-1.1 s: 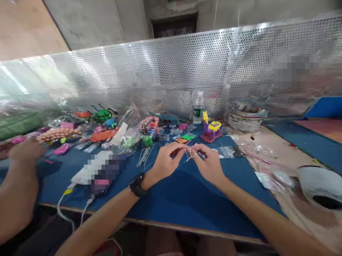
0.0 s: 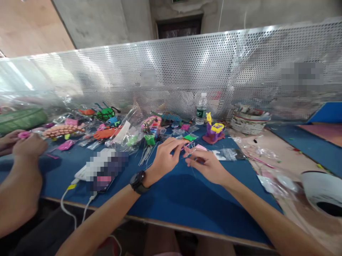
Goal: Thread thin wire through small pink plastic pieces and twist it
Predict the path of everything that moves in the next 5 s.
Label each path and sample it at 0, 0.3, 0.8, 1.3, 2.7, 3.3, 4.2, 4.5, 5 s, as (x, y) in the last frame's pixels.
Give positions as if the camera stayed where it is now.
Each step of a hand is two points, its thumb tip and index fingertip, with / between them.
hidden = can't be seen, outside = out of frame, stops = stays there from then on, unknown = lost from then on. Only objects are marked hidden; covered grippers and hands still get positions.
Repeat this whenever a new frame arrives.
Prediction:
thin white wire: (190, 149) (189, 150) (188, 148) (186, 147) (190, 148) (191, 153) (186, 168) (185, 164) (185, 162)
thin pink plastic piece: (188, 145) (187, 145) (186, 145) (180, 143) (191, 146) (191, 146) (186, 146) (188, 148) (188, 150)
left hand: (182, 145)/(188, 143) (184, 147)/(189, 147) (183, 145)/(189, 145) (176, 140)/(181, 138) (193, 154)/(191, 146) (187, 147)/(189, 150) (183, 148)/(184, 160) (184, 148)/(191, 153) (191, 151)/(189, 163)
right hand: (186, 159)/(184, 164) (186, 159)/(183, 163) (185, 155)/(188, 163) (191, 154)/(190, 153) (194, 153)/(192, 154) (204, 149)/(207, 158) (202, 147)/(195, 147) (196, 152)/(190, 147) (195, 155)/(189, 151)

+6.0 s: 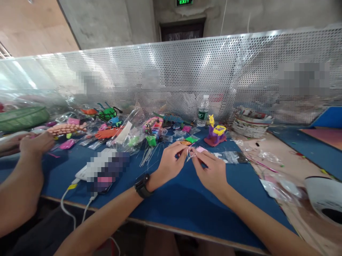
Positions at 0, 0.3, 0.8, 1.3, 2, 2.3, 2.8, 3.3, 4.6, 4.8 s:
thin white wire: (190, 154) (191, 156) (190, 156) (193, 158) (191, 154) (191, 153) (195, 148) (192, 151) (196, 162) (195, 162)
thin pink plastic piece: (190, 147) (192, 149) (190, 147) (190, 146) (188, 147) (188, 148) (190, 148) (190, 151) (193, 156) (193, 156)
left hand: (191, 148)/(194, 152) (190, 150)/(195, 150) (190, 148)/(191, 148) (188, 149)/(189, 147) (185, 145)/(186, 148) (185, 147)/(188, 149) (186, 148)/(188, 150) (186, 149)/(186, 157) (192, 159)/(193, 156) (190, 156)/(192, 157)
right hand: (195, 154)/(188, 153) (195, 154)/(198, 164) (192, 155)/(193, 162) (195, 152)/(193, 154) (194, 159)/(193, 155) (197, 158)/(193, 153) (192, 158)/(186, 157) (195, 160)/(190, 161) (197, 158)/(191, 158) (195, 159)/(190, 158)

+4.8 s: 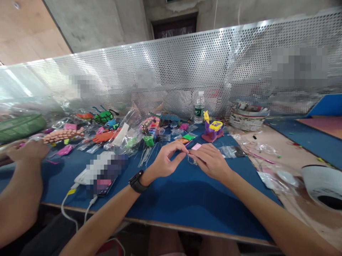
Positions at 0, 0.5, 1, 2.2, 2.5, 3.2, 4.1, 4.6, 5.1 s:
thin white wire: (191, 159) (191, 159) (191, 155) (190, 151) (190, 151) (189, 151) (188, 152) (187, 147) (189, 146)
thin pink plastic piece: (189, 153) (190, 152) (189, 150) (190, 146) (190, 145) (189, 146) (189, 145) (184, 146) (186, 146)
left hand: (185, 153)/(188, 154) (188, 156)/(191, 154) (187, 155)/(189, 152) (186, 153)/(190, 147) (185, 149)/(186, 148) (184, 149)/(181, 149) (185, 149)/(183, 149) (179, 144)/(177, 143) (180, 143)/(180, 142)
right hand: (191, 157)/(187, 156) (192, 156)/(191, 158) (193, 152)/(189, 152) (195, 148)/(195, 151) (196, 148)/(194, 149) (195, 150)/(196, 153) (194, 148)/(200, 159) (192, 153)/(192, 150) (195, 147)/(196, 148)

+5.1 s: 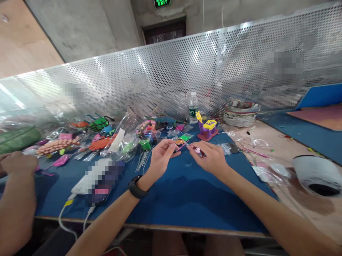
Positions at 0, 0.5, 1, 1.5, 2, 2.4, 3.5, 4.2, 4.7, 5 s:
thin white wire: (183, 146) (186, 157) (185, 153) (185, 155) (182, 149) (183, 149) (186, 156) (177, 152) (181, 152) (178, 157)
left hand: (175, 145)/(175, 144) (175, 144)/(177, 142) (174, 144)/(175, 143) (174, 144)/(176, 141) (175, 144)/(177, 143) (176, 145)/(177, 144) (176, 144)/(178, 144) (182, 149)/(182, 154) (183, 152)/(185, 151) (179, 154)/(184, 153)
right hand: (189, 147)/(190, 148) (186, 148)/(188, 150) (188, 147)/(188, 150) (188, 148)/(188, 150) (187, 149)/(186, 149) (188, 147)/(188, 149) (189, 146)/(187, 150) (181, 153)/(176, 154) (183, 154)/(182, 160) (181, 161)/(183, 169)

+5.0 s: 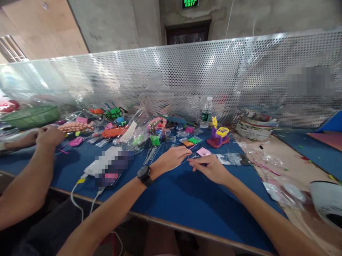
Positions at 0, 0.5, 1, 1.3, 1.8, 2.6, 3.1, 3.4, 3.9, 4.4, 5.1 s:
thin white wire: (188, 159) (189, 150) (185, 153) (191, 151) (193, 147) (201, 179) (206, 179) (210, 180) (208, 174) (197, 161) (195, 173)
thin pink plastic piece: (191, 151) (187, 148) (184, 149) (190, 148) (192, 149) (194, 152) (199, 153) (196, 151) (192, 148) (194, 151) (191, 151)
left hand: (189, 155)/(194, 156) (183, 148)/(188, 150) (180, 147)/(182, 146) (188, 152)/(190, 152) (190, 153)/(195, 152) (194, 156)/(197, 157) (190, 156)/(193, 154) (192, 154)/(190, 152) (200, 164)/(198, 167) (196, 150)/(193, 157) (192, 145)/(190, 157)
right hand: (191, 162)/(191, 170) (202, 151)/(199, 148) (188, 159)/(187, 157) (192, 155)/(192, 155) (195, 153)/(195, 155) (194, 149)/(192, 155) (194, 152)/(197, 155) (192, 155)/(188, 146) (199, 148)/(194, 143) (193, 156)/(193, 140) (195, 158)/(189, 157)

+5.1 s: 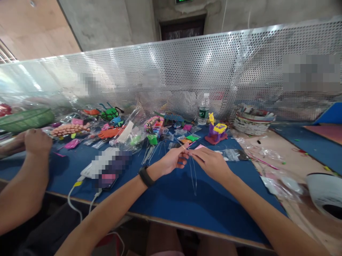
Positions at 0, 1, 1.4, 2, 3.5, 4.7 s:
thin white wire: (193, 171) (196, 162) (203, 162) (190, 152) (191, 147) (192, 145)
left hand: (189, 142)/(188, 155) (188, 147)/(189, 146) (190, 153)/(192, 147) (190, 152)/(189, 150) (187, 146)/(185, 146) (189, 155)/(185, 155)
right hand: (192, 155)/(187, 154) (196, 152)/(191, 151) (194, 149)/(193, 149) (194, 152)/(195, 155) (193, 150)/(191, 149) (192, 155)/(188, 157)

